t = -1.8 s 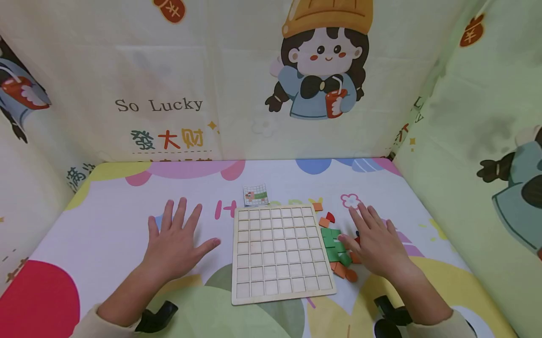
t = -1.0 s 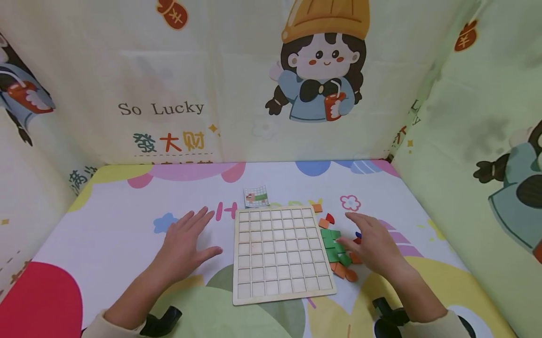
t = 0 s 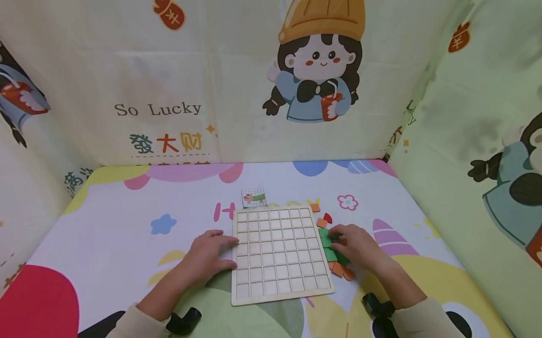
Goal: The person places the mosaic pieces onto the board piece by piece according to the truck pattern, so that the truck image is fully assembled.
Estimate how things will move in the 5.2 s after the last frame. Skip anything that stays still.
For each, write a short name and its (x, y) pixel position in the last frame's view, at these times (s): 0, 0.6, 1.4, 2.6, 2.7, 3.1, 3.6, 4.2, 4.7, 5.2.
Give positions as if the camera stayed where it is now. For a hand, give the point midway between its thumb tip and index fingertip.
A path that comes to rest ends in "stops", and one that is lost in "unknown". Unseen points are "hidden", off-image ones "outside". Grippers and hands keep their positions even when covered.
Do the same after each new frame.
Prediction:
green square mosaic tile: (335, 239) (334, 240) (317, 254) stops
green square mosaic tile: hidden hidden hidden hidden hidden hidden (336, 250) (336, 251) (334, 250) (319, 250)
right hand: (330, 244) (331, 245) (322, 257) (319, 258) (318, 258) (325, 253) (332, 257) (333, 258) (333, 256) (322, 254)

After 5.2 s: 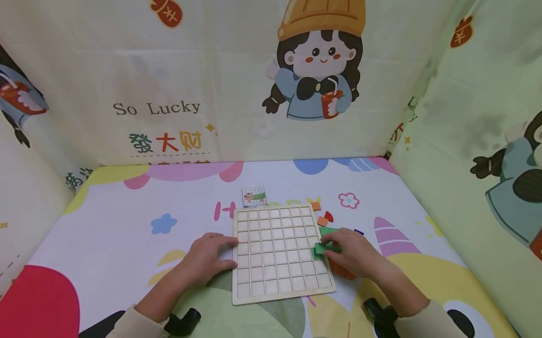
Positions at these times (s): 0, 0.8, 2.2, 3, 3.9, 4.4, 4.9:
green square mosaic tile: (320, 249) (307, 253) stops
right hand: (323, 253) (309, 257) (308, 257) (339, 245) (347, 261) stops

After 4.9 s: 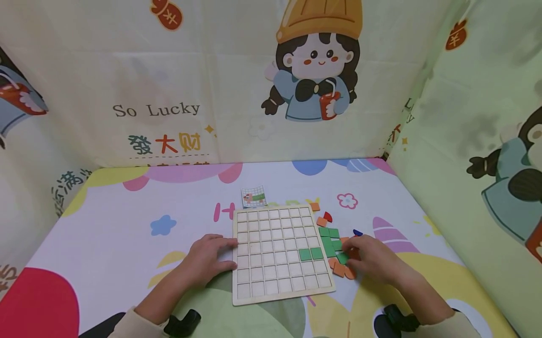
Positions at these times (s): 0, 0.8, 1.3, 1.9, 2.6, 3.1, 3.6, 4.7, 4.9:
green square mosaic tile: (342, 257) (341, 257) (336, 253) (316, 253) (298, 255) (294, 256) stops
right hand: (346, 262) (346, 261) (340, 257) (319, 257) (300, 258) (294, 259) stops

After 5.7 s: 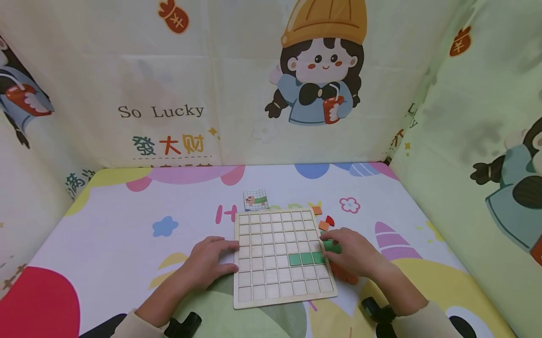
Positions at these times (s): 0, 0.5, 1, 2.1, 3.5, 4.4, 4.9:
green square mosaic tile: hidden (338, 247) (339, 248) (340, 248) (325, 249) (301, 253) (289, 256)
right hand: (323, 251) (335, 251) (338, 254) (340, 255) (324, 254) (300, 256) (288, 258)

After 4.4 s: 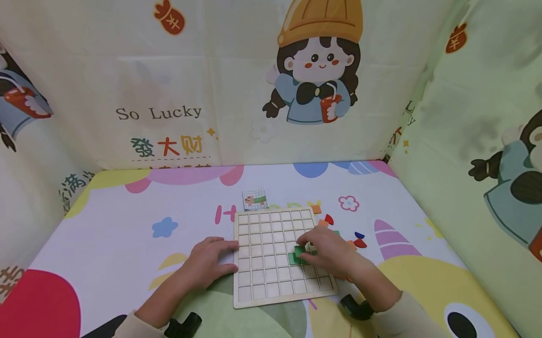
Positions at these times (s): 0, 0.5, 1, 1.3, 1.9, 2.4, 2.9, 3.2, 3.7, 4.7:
green square mosaic tile: (300, 252) (288, 255) (284, 258) stops
right hand: (299, 255) (287, 258) (281, 260) (280, 262) (279, 262) (279, 262) (297, 251) (310, 248) (327, 244) (335, 241)

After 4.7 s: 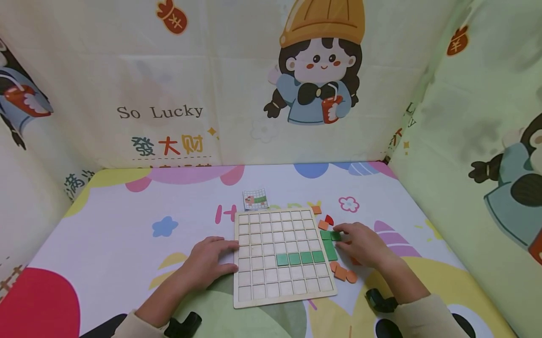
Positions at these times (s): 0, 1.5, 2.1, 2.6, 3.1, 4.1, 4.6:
green square mosaic tile: (336, 236) (337, 239) (336, 238) (333, 239) (323, 241) (315, 244) (314, 244)
right hand: (336, 241) (337, 244) (337, 242) (334, 242) (325, 246) (315, 247) (314, 246)

